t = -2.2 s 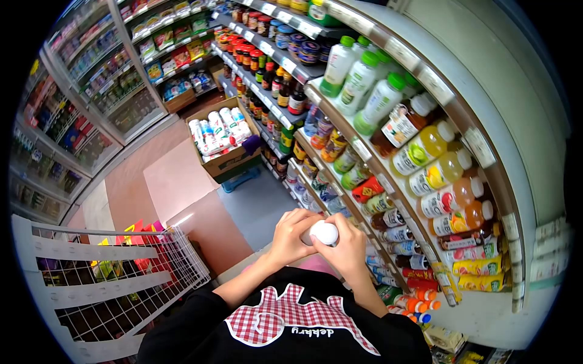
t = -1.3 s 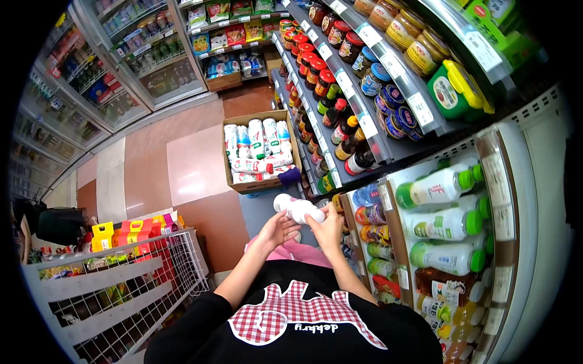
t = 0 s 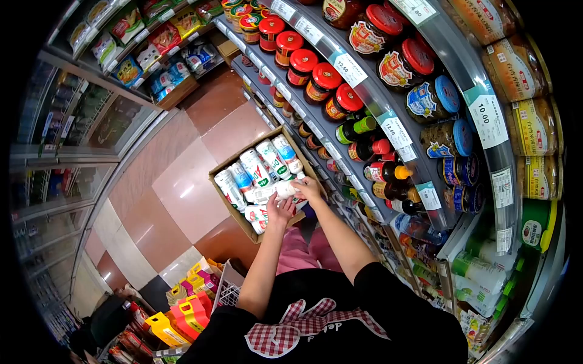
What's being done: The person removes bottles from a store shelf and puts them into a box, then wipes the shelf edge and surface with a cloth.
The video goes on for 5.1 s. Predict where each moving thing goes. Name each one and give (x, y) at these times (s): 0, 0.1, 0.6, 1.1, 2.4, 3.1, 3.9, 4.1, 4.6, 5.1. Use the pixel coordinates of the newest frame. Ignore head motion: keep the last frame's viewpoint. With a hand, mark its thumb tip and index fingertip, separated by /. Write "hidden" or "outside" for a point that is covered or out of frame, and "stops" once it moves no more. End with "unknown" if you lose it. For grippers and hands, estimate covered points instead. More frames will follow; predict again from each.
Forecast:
left hand: (275, 191)/(279, 195) (275, 190)/(280, 193) (277, 183)/(280, 189) (316, 208)/(321, 208) outside outside outside outside outside outside
right hand: (291, 181)/(296, 182) (288, 180)/(294, 183) (297, 185)/(305, 180) (320, 217)/(320, 211) outside outside unknown

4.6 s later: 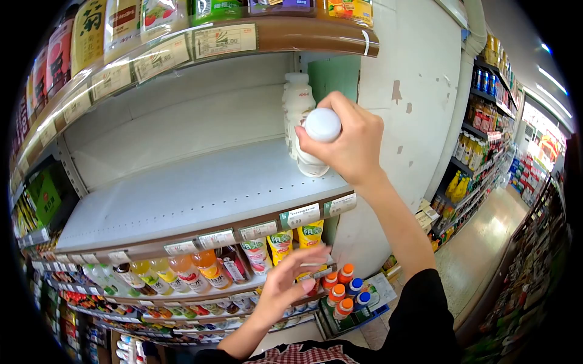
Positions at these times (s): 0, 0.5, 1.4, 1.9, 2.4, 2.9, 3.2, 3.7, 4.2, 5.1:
white drink bottle: (315, 144) (334, 172) (225, 338) (151, 362) outside (140, 361) (126, 351) (123, 343) (125, 340) (127, 339)
left hand: (314, 283)/(320, 247) (274, 261)/(297, 204) outside/(208, 339) outside outside outside (117, 358)/(123, 353) (108, 353)/(114, 349) (101, 355)/(108, 352) (102, 353)/(109, 349)
right hand: (301, 128)/(323, 118) (347, 187)/(384, 157) (268, 358)/(269, 332) outside/(153, 353) outside/(155, 363) (140, 351)/(143, 355) (125, 340)/(128, 342) (123, 334)/(126, 338) (128, 336)/(131, 341) (134, 340)/(137, 345)

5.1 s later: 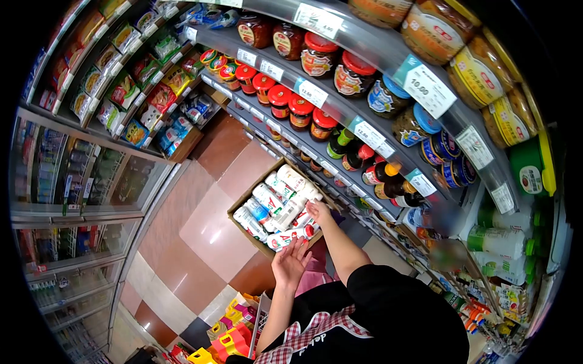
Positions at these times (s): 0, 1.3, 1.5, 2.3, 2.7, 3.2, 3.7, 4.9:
left hand: (284, 248)/(297, 237) (423, 294)/(426, 291) (439, 323)/(441, 321) outside unknown
right hand: (313, 196)/(309, 201) (431, 312)/(433, 309) (441, 332)/(441, 330) outside unknown

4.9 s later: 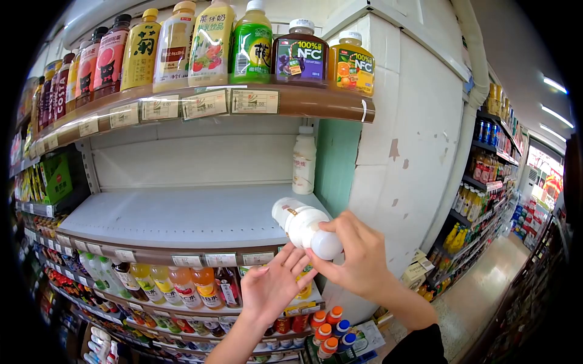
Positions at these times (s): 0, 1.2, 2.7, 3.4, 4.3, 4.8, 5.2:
white drink bottle: (305, 226) (126, 323) (80, 325) (85, 332) (98, 340) stops
left hand: (265, 268)/(299, 238) (106, 357)/(129, 329) (80, 338)/(87, 332) (84, 337)/(89, 337) (91, 338)/(97, 341) (94, 339)/(101, 343) (87, 329)/(94, 330)
right hand: (312, 251)/(325, 229) (163, 361)/(140, 342) (81, 327)/(81, 319) (88, 335)/(91, 332) (106, 347)/(110, 344) (104, 345)/(109, 341) (91, 329)/(93, 327)

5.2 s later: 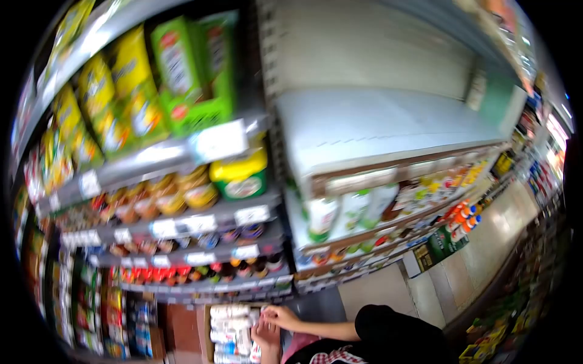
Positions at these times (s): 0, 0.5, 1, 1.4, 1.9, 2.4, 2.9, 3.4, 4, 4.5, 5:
white drink bottle: (476, 88) (476, 88) (476, 88) (476, 88) (476, 88) (476, 95) (464, 91) (476, 95) (496, 114) (506, 131) (509, 143)
left hand: (254, 323)/(263, 316) (372, 295)/(379, 281) (490, 263)/(485, 248) (521, 226)/(513, 210) (523, 186)/(513, 168) (527, 175)/(512, 156) (532, 178)/(519, 159) (530, 183)/(518, 165) (527, 169)/(515, 155) (521, 143)/(515, 136) (534, 164)/(520, 147)
right hand: (264, 318)/(263, 313) (395, 292)/(392, 286) (491, 263)/(491, 256) (524, 218)/(526, 212) (530, 156)/(532, 150) (491, 87)/(494, 76) (478, 76)/(478, 69) (491, 84)/(493, 76) (517, 123)/(519, 115) (528, 143)/(532, 135) (536, 163)/(541, 161)

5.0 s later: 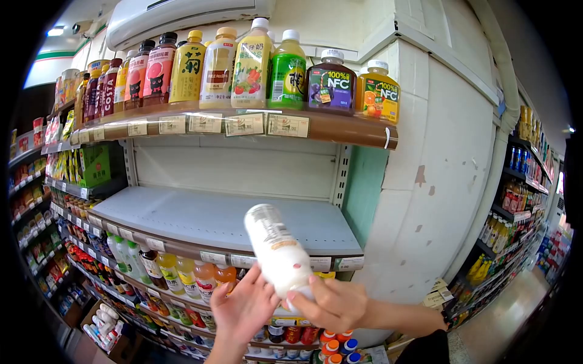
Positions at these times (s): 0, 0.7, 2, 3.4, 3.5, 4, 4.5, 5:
white drink bottle: (278, 252) (181, 327) (85, 320) (97, 320) stops
left hand: (226, 285)/(268, 258) (135, 335)/(173, 327) (81, 323)/(88, 323) (100, 320)/(100, 327) (102, 320)/(100, 328) (102, 318)/(96, 323) (105, 322)/(103, 318) (125, 333)/(122, 326)
right hand: (302, 297)/(290, 293) outside (81, 324)/(77, 315) (93, 320)/(93, 314) (93, 320)/(94, 315) (96, 322)/(97, 317) (97, 322)/(98, 316) (107, 333)/(111, 329)

